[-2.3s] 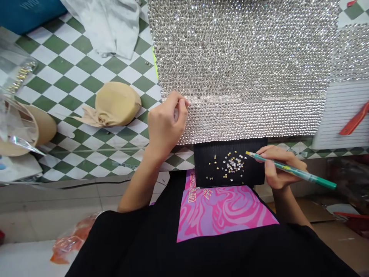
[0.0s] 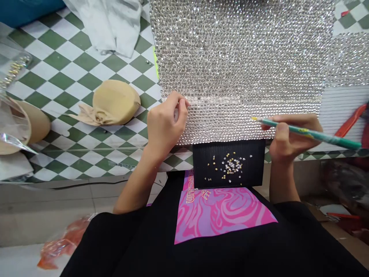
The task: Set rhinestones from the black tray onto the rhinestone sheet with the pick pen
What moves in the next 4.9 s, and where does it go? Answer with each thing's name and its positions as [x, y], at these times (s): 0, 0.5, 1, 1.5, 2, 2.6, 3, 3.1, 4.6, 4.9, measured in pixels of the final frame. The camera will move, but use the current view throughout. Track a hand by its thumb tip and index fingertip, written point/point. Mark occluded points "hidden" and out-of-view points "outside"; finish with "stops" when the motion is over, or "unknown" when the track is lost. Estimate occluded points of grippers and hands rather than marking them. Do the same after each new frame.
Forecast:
green pick pen with yellow tip: [306, 132] [282, 104] [302, 133] [277, 176] [297, 159] [288, 173] [287, 175] [286, 174] [293, 175] [287, 176]
right hand: [275, 122]/[274, 121] [257, 98]/[256, 99] [271, 124]/[273, 118] [256, 168]/[254, 165] [270, 150]/[270, 146] [262, 165]/[263, 157] [264, 166]/[264, 162] [263, 166]/[263, 162] [266, 163]/[267, 160] [262, 166]/[262, 162]

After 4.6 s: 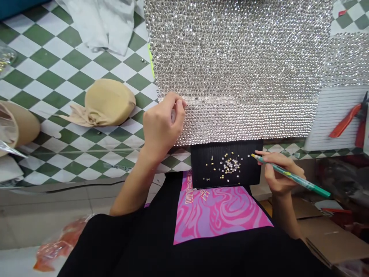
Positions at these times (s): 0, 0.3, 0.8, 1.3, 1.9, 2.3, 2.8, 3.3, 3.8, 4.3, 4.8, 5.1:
green pick pen with yellow tip: [291, 175] [285, 176] [296, 174] [282, 112] [281, 112] [280, 164] [278, 178] [288, 173] [285, 112] [272, 108] [289, 136] [269, 167]
right hand: [264, 163]/[265, 160] [260, 166]/[260, 163] [267, 163]/[268, 158] [253, 108]/[252, 106] [251, 106]/[251, 105] [253, 156]/[252, 149] [255, 169]/[254, 166] [261, 165]/[260, 162] [258, 106]/[254, 103] [247, 104]/[244, 100] [256, 127]/[257, 118] [248, 161]/[244, 155]

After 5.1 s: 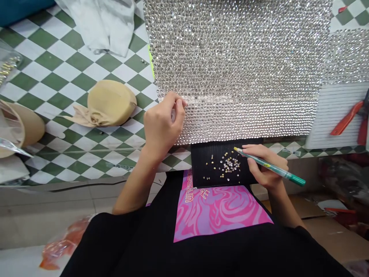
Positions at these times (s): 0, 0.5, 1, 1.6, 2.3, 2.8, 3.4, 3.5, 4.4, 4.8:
green pick pen with yellow tip: [269, 165] [268, 171] [300, 151] [275, 104] [283, 159] [269, 176] [308, 149] [302, 133] [276, 112] [267, 174]
right hand: [248, 160]/[244, 153] [247, 166]/[242, 164] [265, 140]/[265, 133] [246, 101]/[242, 101] [251, 150]/[247, 145] [246, 165]/[243, 166] [267, 136]/[266, 132] [263, 122]/[261, 120] [245, 108]/[243, 109] [241, 161]/[240, 164]

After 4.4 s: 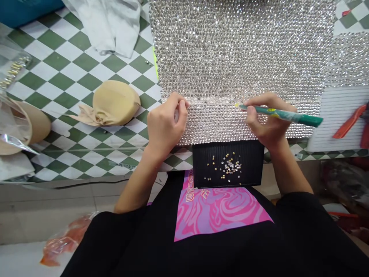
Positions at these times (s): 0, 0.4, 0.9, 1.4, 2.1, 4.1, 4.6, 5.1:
green pick pen with yellow tip: [278, 114] [268, 176] [263, 182] [256, 183] [259, 183] hidden [290, 186] [274, 167]
white tissue: [176, 115] [177, 115] [176, 115] [177, 115] [176, 115] [247, 187] [252, 199] [242, 178]
left hand: [182, 103]/[189, 109] [182, 103]/[188, 109] [182, 102]/[190, 109] [183, 103]/[189, 109] [182, 103]/[190, 108] [255, 192]/[258, 176] [240, 199]/[245, 201] [232, 174]/[241, 177]
right hand: [247, 110]/[245, 111] [243, 162]/[241, 165] [237, 167]/[236, 170] [235, 169]/[232, 175] [238, 169]/[235, 173] unknown

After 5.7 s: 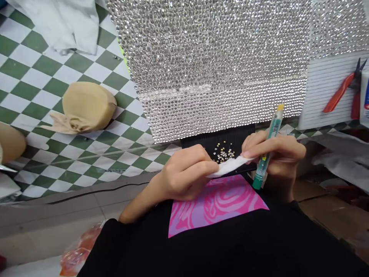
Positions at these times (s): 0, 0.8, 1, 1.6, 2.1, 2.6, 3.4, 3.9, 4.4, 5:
green pick pen with yellow tip: [269, 146] [286, 147] [274, 157] [265, 161] [288, 100] [254, 78] [266, 106] [261, 136] [216, 114] [258, 121]
white tissue: [229, 165] [124, 111] [105, 112] [111, 123] [113, 122] [112, 122] [130, 117] [223, 141] [225, 130] [227, 118]
left hand: [213, 169]/[219, 174] [148, 110]/[169, 108] [117, 109]/[137, 103] [95, 114]/[91, 113] [96, 115]/[85, 116] [98, 111]/[90, 117] [135, 123]/[124, 115] [218, 154]/[214, 140] [219, 141]/[215, 138] [234, 153]/[229, 149]
right hand: [245, 158]/[245, 158] [270, 145]/[253, 139] [252, 155]/[247, 149] [243, 156]/[242, 155] [255, 91]/[254, 93] [221, 77]/[228, 82] [246, 106]/[236, 82] [231, 138]/[234, 132] unknown

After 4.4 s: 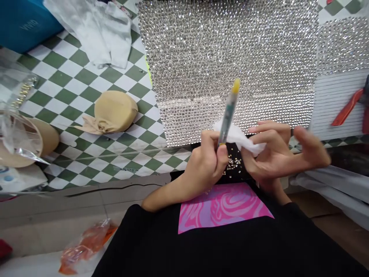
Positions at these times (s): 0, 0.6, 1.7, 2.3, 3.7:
green pick pen with yellow tip: [227, 123] [267, 131] [249, 136] [288, 158] [255, 169]
white tissue: [236, 138] [238, 127] [354, 153] [256, 160] [127, 125]
left hand: [229, 148]/[226, 145] [243, 160]/[238, 156] [244, 154]/[237, 167] [256, 168]/[247, 147] [145, 123]/[123, 126]

